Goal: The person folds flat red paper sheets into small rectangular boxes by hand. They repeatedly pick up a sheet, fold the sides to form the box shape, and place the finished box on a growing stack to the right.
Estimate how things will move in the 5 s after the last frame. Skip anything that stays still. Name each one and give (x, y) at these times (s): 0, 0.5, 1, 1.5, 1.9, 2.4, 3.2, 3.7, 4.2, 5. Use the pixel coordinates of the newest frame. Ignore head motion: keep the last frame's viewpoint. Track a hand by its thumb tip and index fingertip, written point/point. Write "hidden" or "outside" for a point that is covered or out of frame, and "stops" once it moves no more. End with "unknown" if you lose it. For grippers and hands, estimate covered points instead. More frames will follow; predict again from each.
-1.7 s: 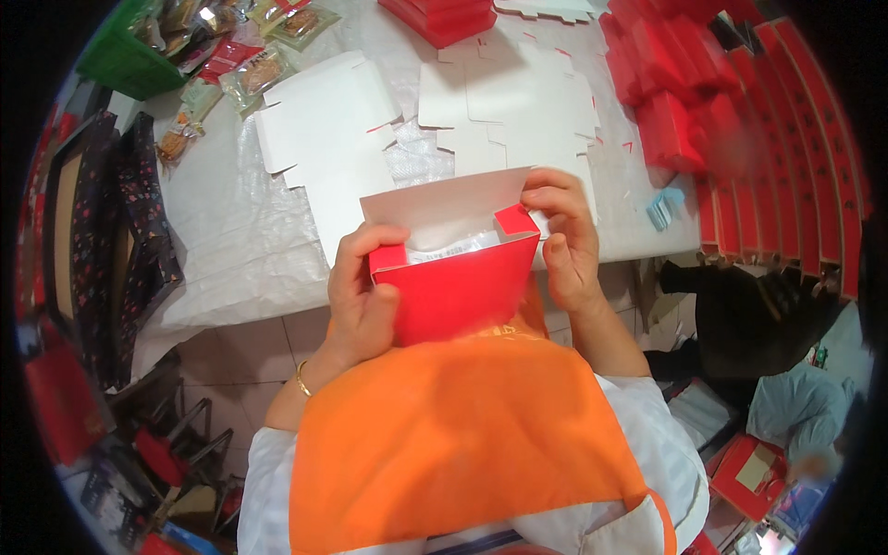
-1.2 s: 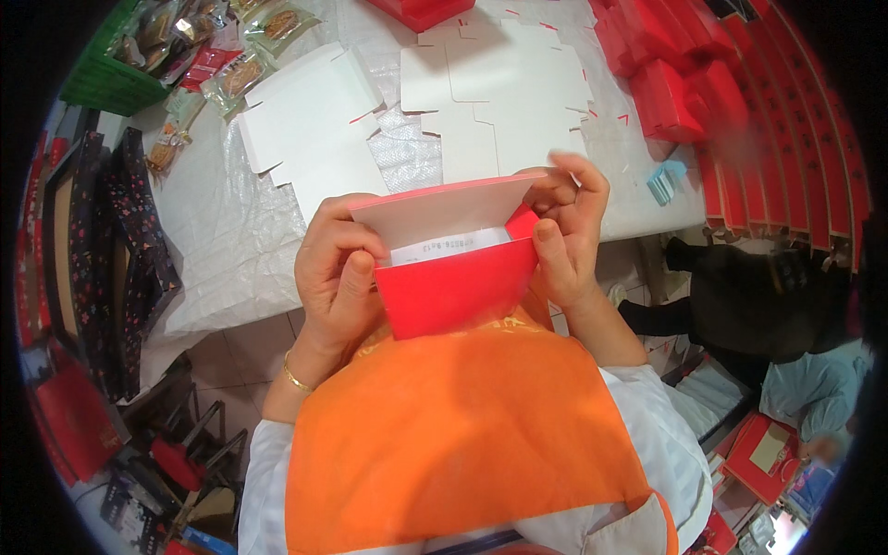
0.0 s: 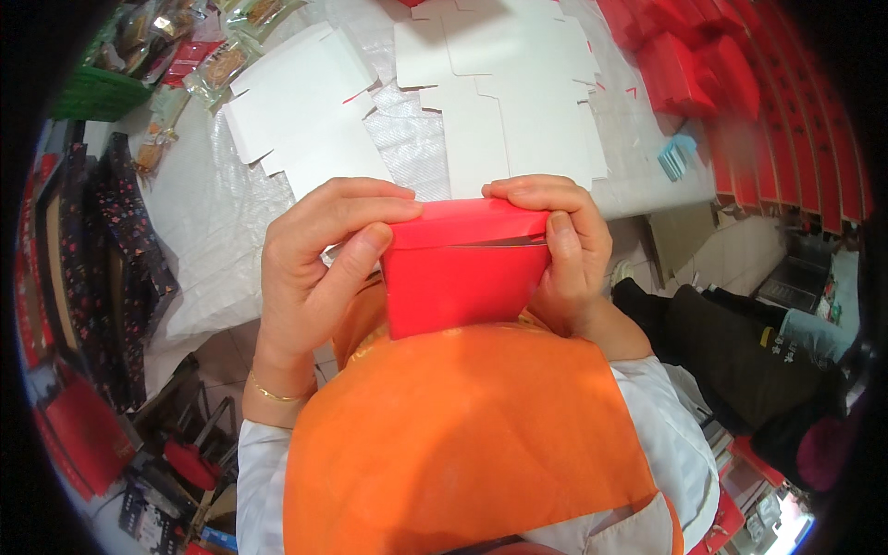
red paper box: (462, 272) (460, 272) (454, 269) (457, 267) (454, 244) (433, 161) (738, 61) hidden hidden hidden
red and white folding paper box: (308, 111) (308, 111) (308, 111) (308, 111) (308, 111) (308, 111) (308, 111) (303, 127) (288, 123) (274, 125)
left hand: (373, 227)/(410, 215) (388, 205)/(417, 196) (379, 236)/(411, 211) (418, 256)/(427, 219) (408, 214)/(402, 174) (367, 143)/(353, 106) (290, 189)/(277, 164) (277, 160)/(246, 146) (291, 160)/(247, 145) (293, 163)/(249, 145)
right hand: (550, 216)/(515, 201) (528, 222)/(514, 192) (536, 226)/(500, 210) (520, 242)/(489, 226) (494, 223)/(514, 154) (471, 180)/(481, 138) (752, 86)/(773, 94) (378, 70)/(371, 42) (305, 38)/(292, 26) (295, 49)/(288, 46)

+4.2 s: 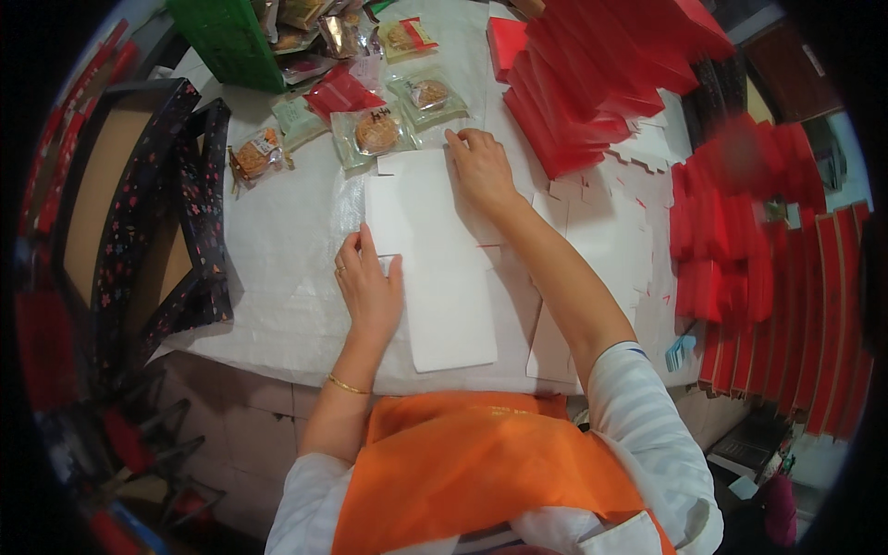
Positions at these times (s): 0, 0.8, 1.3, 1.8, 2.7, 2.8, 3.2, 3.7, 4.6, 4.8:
red and white folding paper box: (436, 250) (428, 248) (428, 251) (485, 262) (462, 282) (470, 284) (477, 277) (488, 344) (497, 388) (497, 390)
left hand: (396, 261)/(363, 226) (398, 267)/(366, 228) (391, 265)/(361, 227) (388, 313)/(417, 275) (429, 304)/(432, 309) (431, 306)/(434, 310) (426, 307)/(423, 311) (446, 337)/(425, 284) (459, 359)/(457, 340) (462, 369)/(461, 357)
right hand: (454, 154)/(449, 134) (443, 160)/(440, 154) (452, 159)/(454, 154) (524, 144)/(526, 142) (518, 322)/(506, 292) (509, 324)/(499, 297) (496, 314)/(494, 310) (515, 349)/(512, 326) (515, 363)/(515, 345) (522, 371)/(520, 361)

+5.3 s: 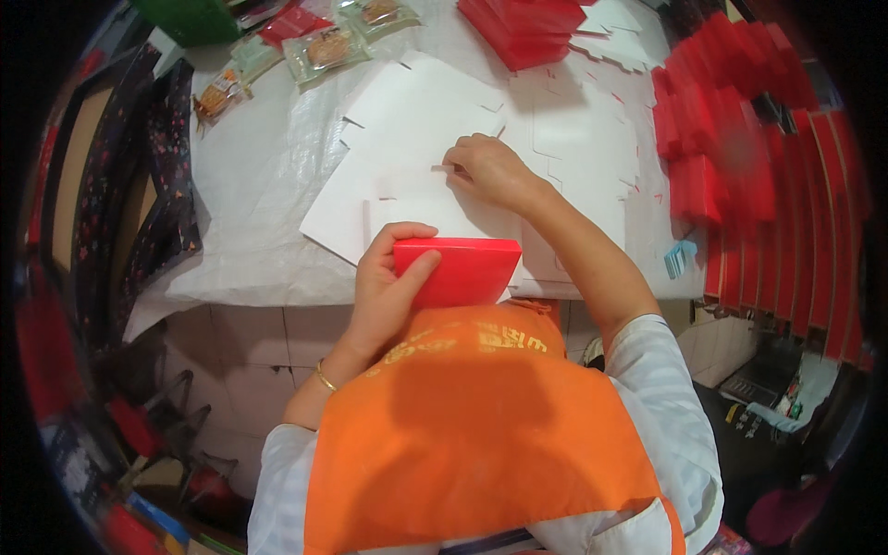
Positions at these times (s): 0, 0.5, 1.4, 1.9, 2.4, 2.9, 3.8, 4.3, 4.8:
left hand: (432, 258)/(428, 233) (421, 252)/(416, 230) (408, 244)/(431, 243) (402, 244)/(428, 246) unknown
right hand: (449, 177)/(450, 162) (459, 218)/(444, 211) (462, 235)/(453, 230) (468, 239)/(458, 237) (461, 229)/(454, 228) (461, 233)/(453, 230) (468, 239)/(453, 238) (471, 246)/(454, 244) (471, 256)/(455, 253)

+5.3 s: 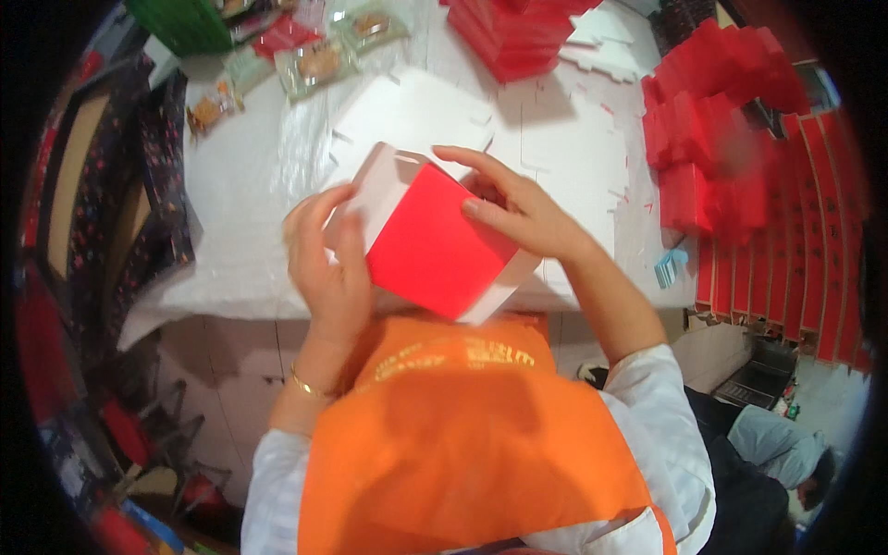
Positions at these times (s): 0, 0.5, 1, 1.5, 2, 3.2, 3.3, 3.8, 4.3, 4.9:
red and white folding paper box: (437, 239) (445, 255) (462, 288) (467, 292) (476, 302) (489, 302) (493, 294) (459, 164) (462, 278) (468, 296)
left hand: (358, 216)/(351, 194) (379, 236)/(374, 202) (381, 247)/(388, 255) (401, 236)/(408, 234) (409, 237)/(431, 226) (458, 245)/(473, 245) (474, 228)/(490, 220) (388, 194)/(395, 166) (424, 252)/(407, 216) (422, 290)/(406, 235)
right hand: (468, 211)/(440, 162) (506, 236)/(499, 179) (528, 233)/(518, 237) (519, 230)/(510, 210) (532, 242)/(520, 227) (525, 270)/(511, 243) (530, 257)/(510, 219) (499, 201)/(521, 168) (501, 248)/(509, 204) (524, 255)/(500, 250)

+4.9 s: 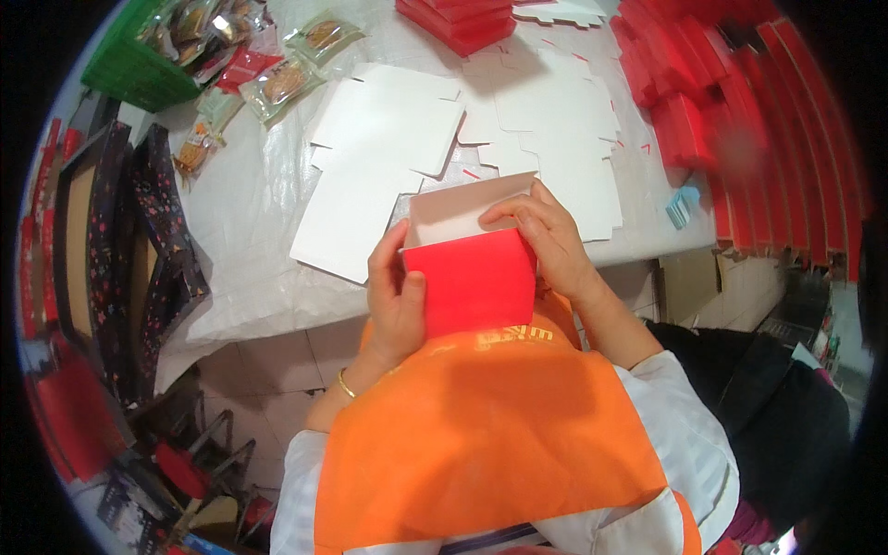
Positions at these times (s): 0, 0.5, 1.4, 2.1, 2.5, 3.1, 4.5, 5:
red and white folding paper box: (469, 271) (468, 269) (470, 274) (402, 245) (399, 236) (453, 277) (497, 293) (501, 292)
mooncake in pale green wrapper: (282, 86) (282, 86) (282, 86) (275, 89) (269, 82) (418, 204) hidden hidden
left hand: (420, 273)/(396, 223) (416, 279)/(394, 219) (385, 258)/(413, 269) (333, 255)/(363, 267) (337, 246)/(363, 246) (383, 261)/(388, 221) (429, 268)/(440, 237) (433, 253)/(457, 239)
right hand: (517, 219)/(493, 218) (511, 222)/(475, 203) (525, 222)/(519, 235) (290, 90)/(278, 65) (293, 87)/(293, 69) (454, 214)/(461, 179) (550, 250)/(533, 233) (564, 253)/(540, 238)

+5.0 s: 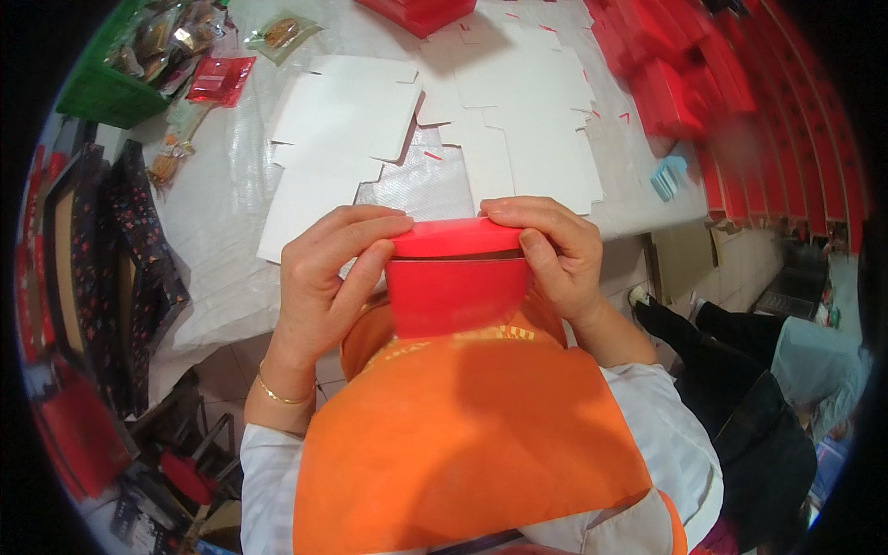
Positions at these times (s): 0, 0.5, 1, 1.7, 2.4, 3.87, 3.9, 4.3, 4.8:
red and white folding paper box: (457, 277) (461, 279) (452, 275) (423, 211) (709, 26) hidden hidden hidden hidden
flat white-backed box sheet: (333, 146) (333, 146) (333, 146) (333, 146) (333, 146) (326, 166) (324, 165) (315, 161) (320, 151)
left hand: (381, 241)/(405, 224) (397, 264)/(425, 235) (409, 269)/(414, 235) (371, 182)/(363, 157) (370, 186)/(361, 157) (263, 236)/(278, 215) (263, 237)/(277, 212) (281, 235)/(271, 193) (289, 223)/(271, 184)
right hand: (527, 231)/(498, 216) (529, 261)/(499, 234) (500, 256)/(482, 233) (462, 224)/(471, 178) (738, 48)/(732, 52) (366, 229)/(314, 196) (365, 238)/(309, 203) (351, 266)/(297, 209) (343, 247)/(295, 201)

